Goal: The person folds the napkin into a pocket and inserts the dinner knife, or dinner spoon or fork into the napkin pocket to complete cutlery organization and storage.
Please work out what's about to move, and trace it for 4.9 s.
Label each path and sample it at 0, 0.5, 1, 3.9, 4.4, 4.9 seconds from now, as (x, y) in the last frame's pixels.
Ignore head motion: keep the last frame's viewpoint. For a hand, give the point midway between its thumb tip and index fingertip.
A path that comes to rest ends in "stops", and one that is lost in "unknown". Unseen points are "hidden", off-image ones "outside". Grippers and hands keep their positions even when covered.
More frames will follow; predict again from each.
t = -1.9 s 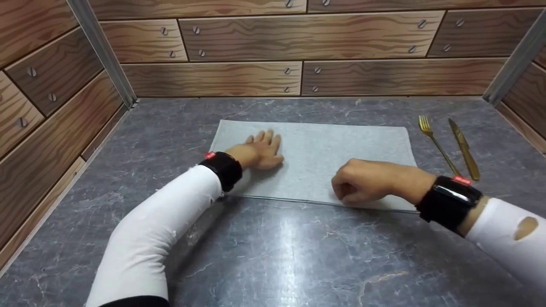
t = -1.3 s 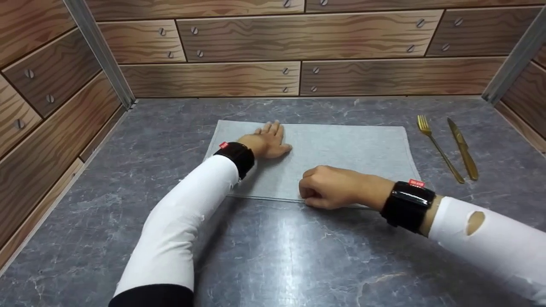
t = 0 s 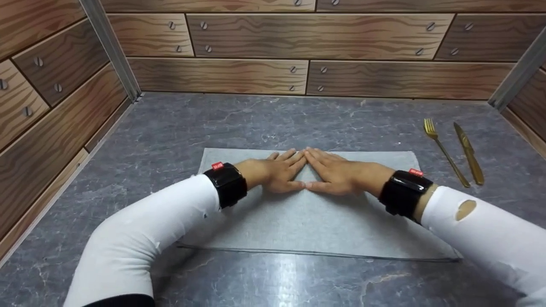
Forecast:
light gray cloth napkin: (312, 199) (312, 199) (312, 199) (306, 192) (312, 188) (362, 195)
left hand: (313, 174) (247, 164) (269, 160) (461, 255) (457, 245) (456, 234)
right hand: (310, 173) (379, 168) (363, 154) (414, 156) unknown

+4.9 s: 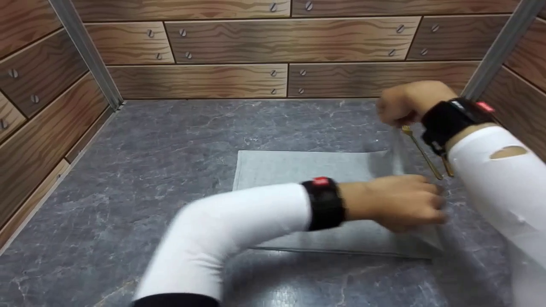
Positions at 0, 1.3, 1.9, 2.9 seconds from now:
light gray cloth napkin: (341, 192) (322, 198) stops
left hand: (428, 224) (275, 243) (275, 253) (282, 175)
right hand: (391, 125) (282, 160) (272, 158) (281, 146)

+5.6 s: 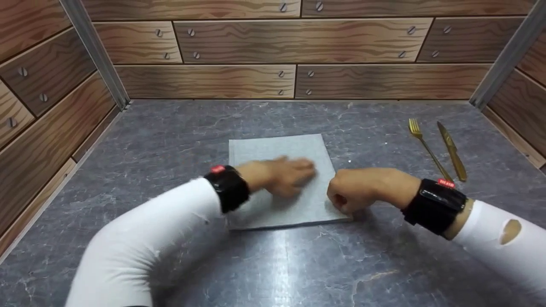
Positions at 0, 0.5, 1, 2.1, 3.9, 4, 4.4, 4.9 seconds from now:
light gray cloth napkin: hidden (284, 181) (284, 181) (284, 181) (344, 205) (343, 206) (344, 206) (341, 202)

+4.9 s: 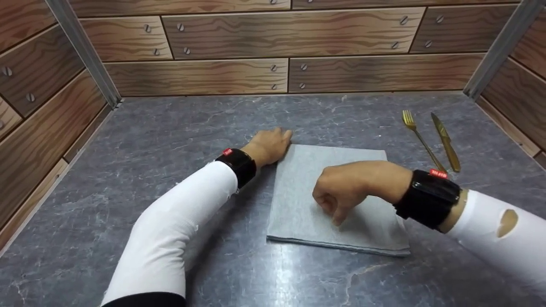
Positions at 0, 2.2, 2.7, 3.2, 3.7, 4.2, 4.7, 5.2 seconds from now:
light gray cloth napkin: (336, 196) (318, 182) (330, 192) stops
left hand: (291, 145) (274, 233) (281, 247) (276, 256) (279, 252) (278, 245) (275, 244) (279, 249)
right hand: (343, 221) (378, 203) unknown

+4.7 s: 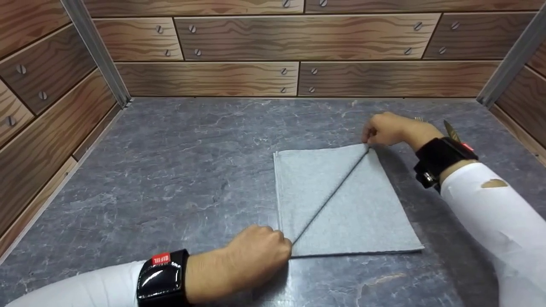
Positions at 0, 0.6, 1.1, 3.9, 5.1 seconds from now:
left hand: (283, 250) (287, 256) (290, 248) (287, 267) (294, 237)
right hand: (373, 147) (374, 152) (370, 147) (339, 183) (296, 157)

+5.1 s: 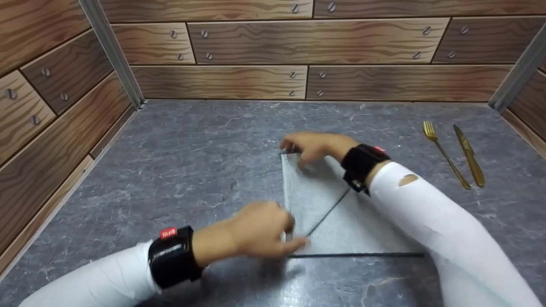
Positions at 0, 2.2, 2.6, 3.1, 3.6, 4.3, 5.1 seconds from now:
light gray cloth napkin: (343, 203) (332, 206) stops
right hand: (303, 159) (378, 171) (349, 188) (364, 185) (398, 247) (379, 232) unknown

